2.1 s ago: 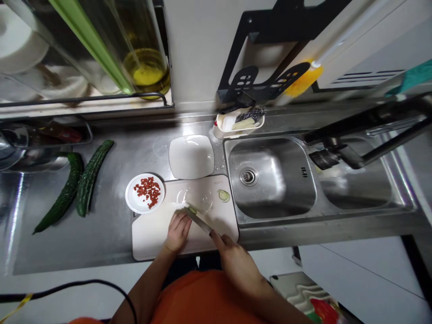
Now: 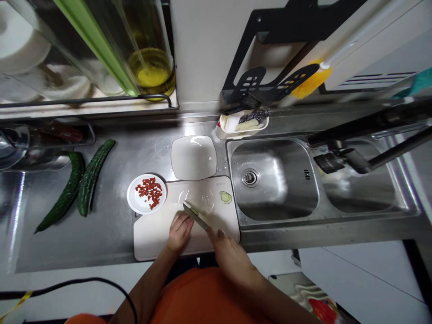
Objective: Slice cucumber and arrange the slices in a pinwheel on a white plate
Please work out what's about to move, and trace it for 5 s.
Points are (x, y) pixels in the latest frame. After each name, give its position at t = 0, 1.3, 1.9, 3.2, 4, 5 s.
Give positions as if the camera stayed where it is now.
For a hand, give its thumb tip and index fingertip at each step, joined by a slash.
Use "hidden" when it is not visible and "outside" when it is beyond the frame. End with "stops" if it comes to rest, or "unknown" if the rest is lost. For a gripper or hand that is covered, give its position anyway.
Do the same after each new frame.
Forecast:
kitchen knife: (200, 220) (196, 210) (203, 224) (202, 222) (198, 218) (194, 212)
right hand: (223, 242)/(209, 231) (215, 230)/(204, 221) (229, 250)/(213, 236) (226, 246)/(211, 234) (220, 240)/(207, 230) (212, 229)/(202, 223)

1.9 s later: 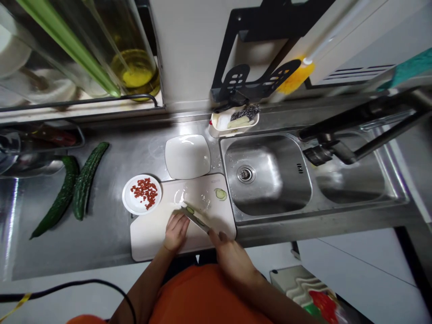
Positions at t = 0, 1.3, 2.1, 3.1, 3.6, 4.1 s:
kitchen knife: (199, 221) (197, 220) (194, 215) (190, 210) (194, 210) (196, 206)
left hand: (187, 221)/(190, 218) (187, 221)/(190, 218) (187, 222)/(190, 219) (188, 222)/(191, 217) (187, 220)/(189, 214) (200, 219)/(200, 211)
right hand: (224, 245)/(209, 232) (221, 241)/(207, 231) (216, 235)/(203, 227) (208, 226)/(198, 221) (216, 229)/(205, 216) (214, 225)/(207, 211)

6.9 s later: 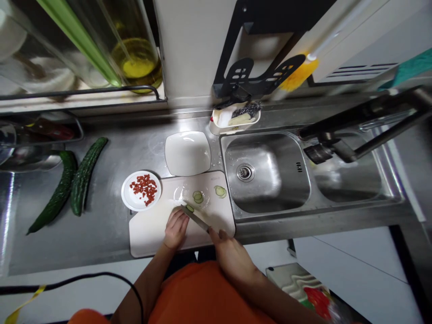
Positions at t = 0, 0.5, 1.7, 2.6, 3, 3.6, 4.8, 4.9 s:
kitchen knife: (198, 221) (197, 219) (194, 214) (190, 209) (191, 207) (198, 220) (195, 216) (194, 216)
right hand: (225, 244)/(209, 228) (222, 241)/(208, 231) (214, 234)/(204, 228) (209, 226)/(200, 222) (209, 225)/(200, 219) (222, 243)/(210, 233) (217, 236)/(207, 232) (217, 236)/(206, 232)

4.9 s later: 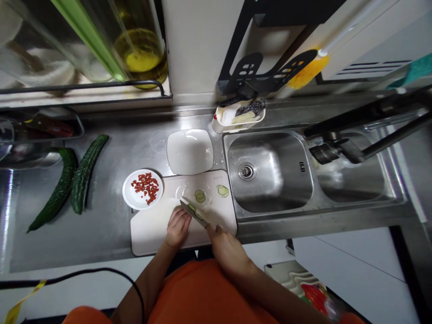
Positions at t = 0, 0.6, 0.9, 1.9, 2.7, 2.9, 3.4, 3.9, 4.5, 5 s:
kitchen knife: (196, 215) (195, 212) (194, 210) (194, 202) (194, 217) (196, 220) (197, 222) (196, 221) (194, 218) (192, 215)
right hand: (220, 236)/(209, 231) (216, 231)/(206, 228) (213, 230)/(204, 225) (214, 224)/(204, 217) (219, 238)/(208, 233) (220, 241)/(209, 235) (221, 243)/(211, 238) (221, 241)/(210, 238) (218, 239)/(207, 235) (215, 234)/(204, 230)

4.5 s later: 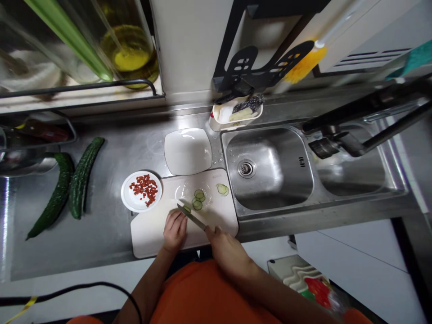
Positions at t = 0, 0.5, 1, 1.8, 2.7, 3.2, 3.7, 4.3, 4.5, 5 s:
kitchen knife: (194, 219) (192, 215) (192, 213) (196, 221) (193, 218) (191, 216) (190, 213) (188, 210) (187, 209) (192, 208)
right hand: (219, 238)/(208, 235) (215, 234)/(205, 230) (215, 232)/(205, 229) (221, 241)/(211, 238) (217, 236)/(207, 235) (214, 235)/(204, 232) (210, 231)/(203, 230) (207, 225)/(200, 225) (206, 225)/(199, 224) (213, 227)/(204, 223)

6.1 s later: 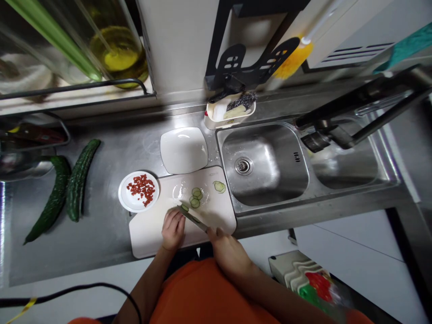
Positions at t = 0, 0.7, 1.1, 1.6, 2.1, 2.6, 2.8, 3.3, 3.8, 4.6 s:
kitchen knife: (195, 221) (192, 217) (190, 215) (188, 211) (186, 209) (192, 205) (191, 208) (195, 208) (194, 211) (194, 221)
left hand: (183, 218)/(184, 214) (183, 218)/(185, 215) (183, 218)/(185, 214) (183, 217)/(186, 213) (184, 218)/(186, 213) (184, 218)/(184, 211) (181, 221)/(179, 213) (196, 212)/(198, 206) (181, 220)/(180, 212) (181, 219)/(183, 214)
right hand: (220, 238)/(209, 237) (217, 235)/(207, 234) (213, 232)/(205, 231) (209, 228)/(201, 226) (206, 224)/(199, 223) (214, 224)/(205, 219) (214, 225)/(206, 216) (214, 227)/(206, 214) (215, 232)/(206, 221) (219, 241)/(207, 233)

